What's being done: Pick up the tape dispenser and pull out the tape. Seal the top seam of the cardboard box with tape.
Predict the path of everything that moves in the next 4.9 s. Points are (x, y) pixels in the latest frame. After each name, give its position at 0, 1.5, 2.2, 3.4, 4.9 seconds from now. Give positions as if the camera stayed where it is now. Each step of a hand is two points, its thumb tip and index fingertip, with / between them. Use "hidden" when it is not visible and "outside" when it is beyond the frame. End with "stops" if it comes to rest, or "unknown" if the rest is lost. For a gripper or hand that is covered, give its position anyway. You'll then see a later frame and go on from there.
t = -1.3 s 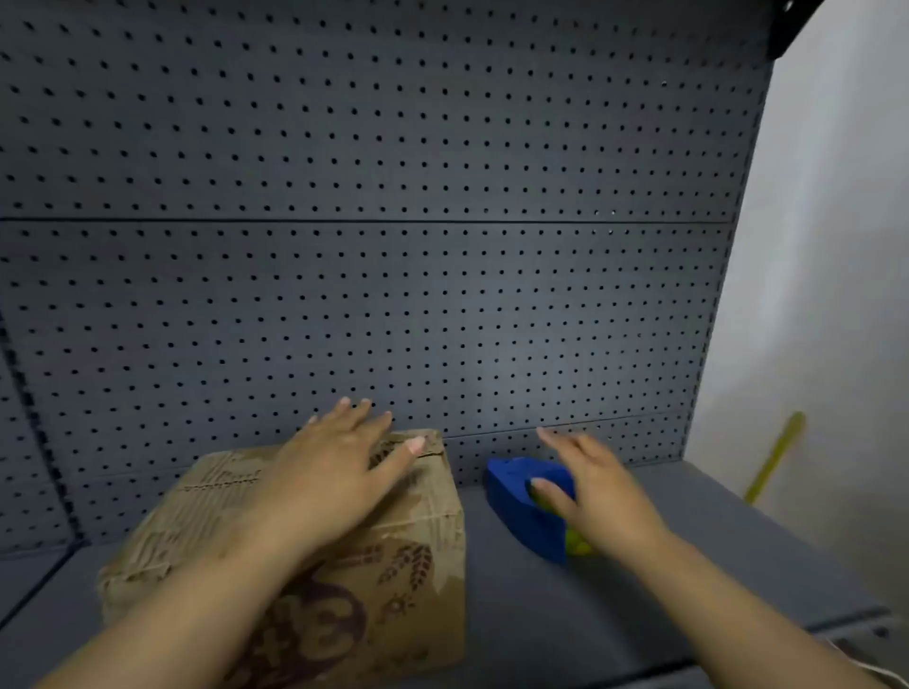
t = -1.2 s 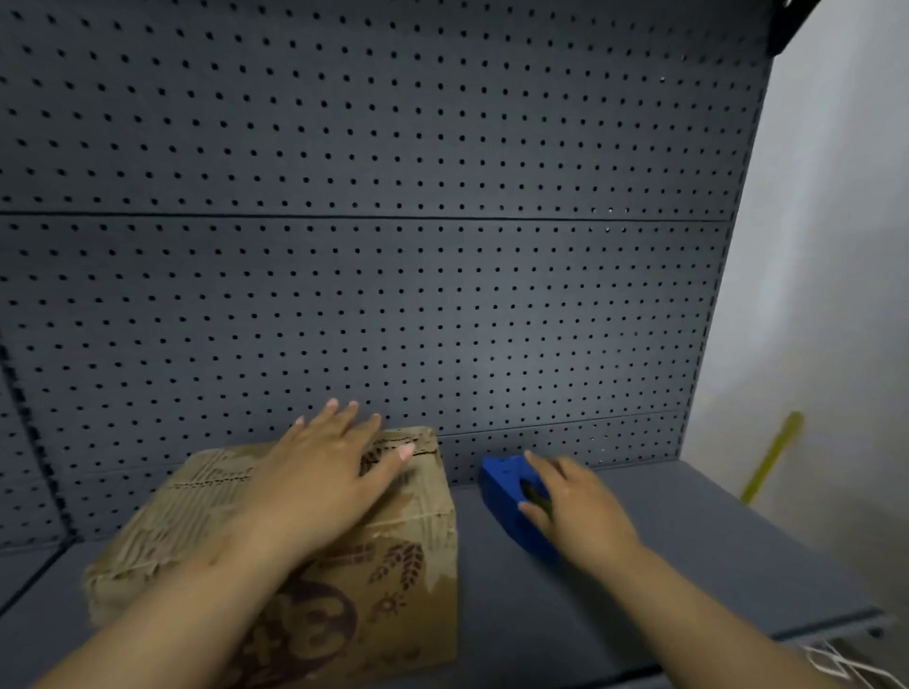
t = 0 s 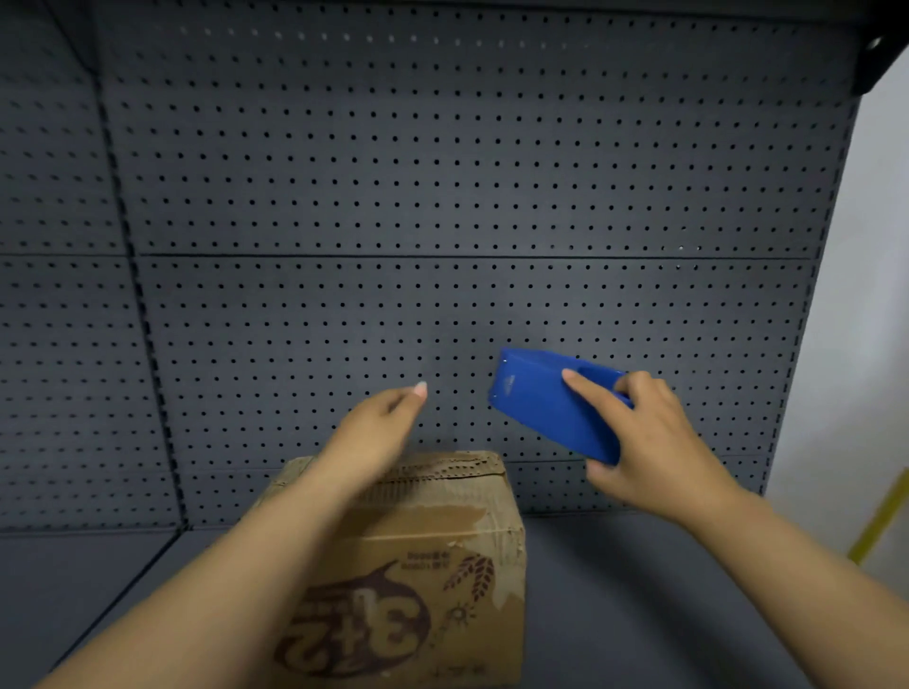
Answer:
blue tape dispenser with yellowish tape roll: (564, 405) (365, 387) (438, 395) (387, 443) (551, 458)
left hand: (430, 382)/(424, 381) (319, 375)/(328, 368) (269, 388)/(274, 385) (258, 463)/(262, 476) (350, 471)/(344, 444)
right hand: (593, 464)/(567, 372) (405, 457)/(380, 330) (485, 477)/(448, 339) (434, 487)/(372, 377) (599, 505)/(540, 415)

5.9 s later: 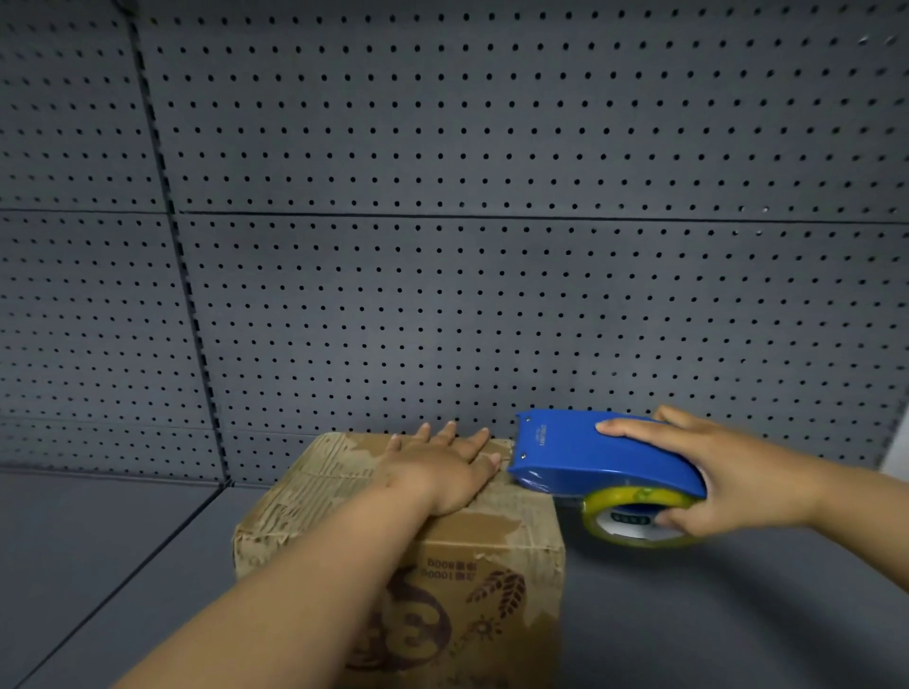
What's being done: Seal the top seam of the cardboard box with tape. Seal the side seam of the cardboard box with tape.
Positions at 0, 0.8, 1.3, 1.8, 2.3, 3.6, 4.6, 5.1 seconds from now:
blue tape dispenser with yellowish tape roll: (611, 469) (712, 490) (677, 496) (647, 501) (675, 446) (405, 288) outside (18, 482)
left hand: (498, 454)/(487, 424) (498, 454)/(483, 424) (498, 455)/(485, 425) (497, 455)/(483, 425) (498, 453)/(484, 423) (392, 276)/(403, 284) (277, 319)/(269, 324) (300, 388)/(296, 391)
right hand: (648, 518)/(597, 426) (756, 528)/(666, 455) (679, 506)/(589, 469) (653, 511)/(568, 469) (667, 482)/(620, 419) (405, 345)/(411, 239) outside/(32, 351) outside/(79, 399)

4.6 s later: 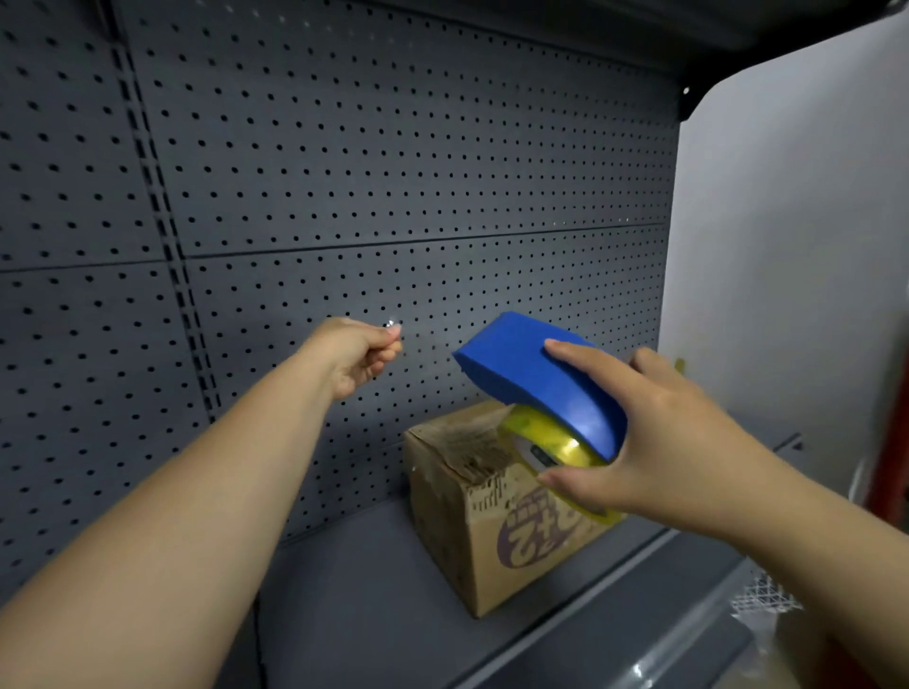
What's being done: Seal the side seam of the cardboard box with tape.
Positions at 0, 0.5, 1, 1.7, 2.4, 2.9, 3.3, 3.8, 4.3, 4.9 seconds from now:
blue tape dispenser with yellowish tape roll: (551, 398) (449, 457) (391, 458) (397, 479) (430, 480) (432, 496) (489, 581) (516, 599) (475, 585) (556, 490)
left hand: (405, 332)/(402, 337) (389, 398)/(386, 402) (376, 385)/(373, 391) (396, 412)/(397, 416) (404, 413)/(389, 414) (427, 432)/(461, 432) (430, 432)/(460, 434) (434, 434)/(459, 423) (444, 439)/(464, 423) (451, 447)/(477, 428)
right hand: (542, 489)/(536, 328) (426, 529)/(434, 394) (396, 546)/(375, 411) (407, 549)/(376, 424) (431, 548)/(409, 434) (425, 580)/(421, 450) outside/(479, 523) (501, 678)/(506, 526) (439, 641)/(445, 510) (537, 523)/(545, 419)

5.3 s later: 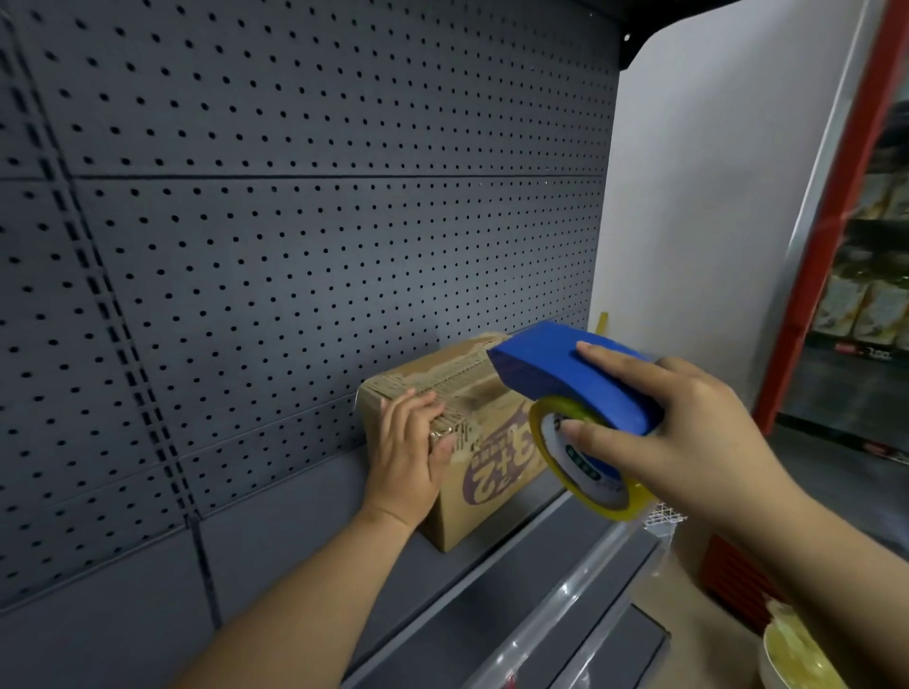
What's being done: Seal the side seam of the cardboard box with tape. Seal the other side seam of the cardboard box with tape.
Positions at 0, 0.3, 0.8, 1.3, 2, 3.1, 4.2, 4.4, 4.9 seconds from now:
blue tape dispenser with yellowish tape roll: (579, 402) (629, 400) (626, 353) (603, 273) (599, 252) (611, 322) (649, 344) (688, 358) (671, 386)
left hand: (446, 419)/(440, 405) (464, 440)/(426, 372) (395, 364)/(353, 365) (458, 268)/(450, 290) (518, 270)/(529, 256) (490, 331)/(481, 330) (511, 332)/(504, 352) (515, 330)/(503, 352) (518, 326)/(484, 321)
right hand: (564, 437)/(566, 339) (604, 429)/(611, 326) (601, 389)/(609, 296) (594, 321)/(596, 245) (593, 302)/(596, 231) (590, 333)/(588, 291) (633, 372)/(621, 311) (689, 395)/(658, 325) (662, 430)/(639, 351)

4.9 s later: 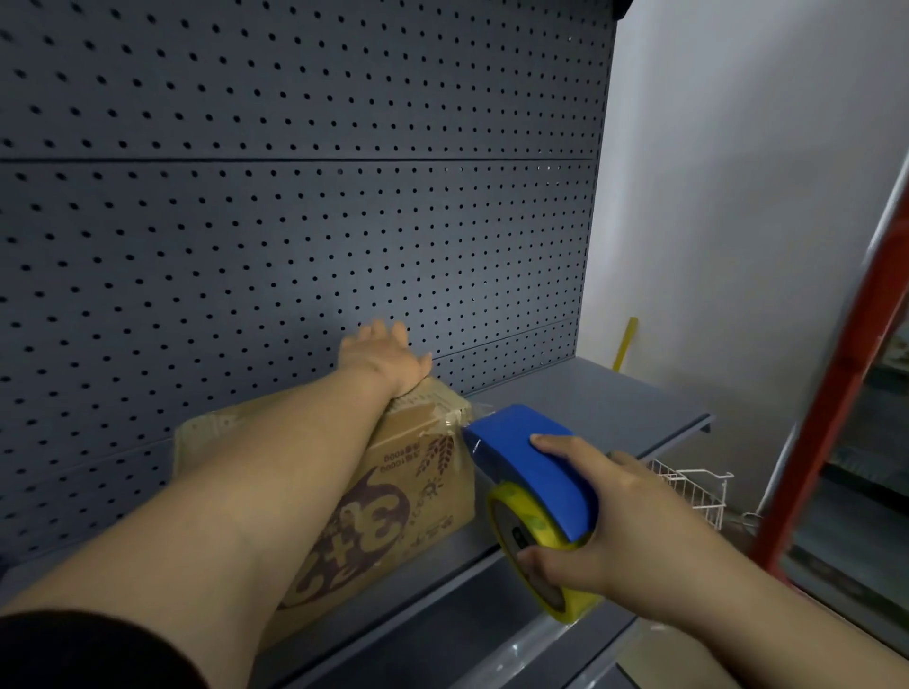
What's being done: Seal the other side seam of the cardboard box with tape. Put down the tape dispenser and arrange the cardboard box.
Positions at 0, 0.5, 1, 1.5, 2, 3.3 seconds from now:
blue tape dispenser with yellowish tape roll: (537, 490) (548, 477) (593, 499) (568, 463) (580, 455) (496, 412)
left hand: (425, 353)/(392, 342) (420, 392)/(396, 368) (421, 395)/(396, 373) (420, 395)/(399, 373) (421, 392)/(399, 370) (283, 395)/(287, 379)
right hand: (513, 561)/(515, 423) (512, 499)/(507, 389) (571, 543)/(533, 425) (539, 472)/(494, 418) (559, 450)/(526, 387) (456, 326)/(444, 343)

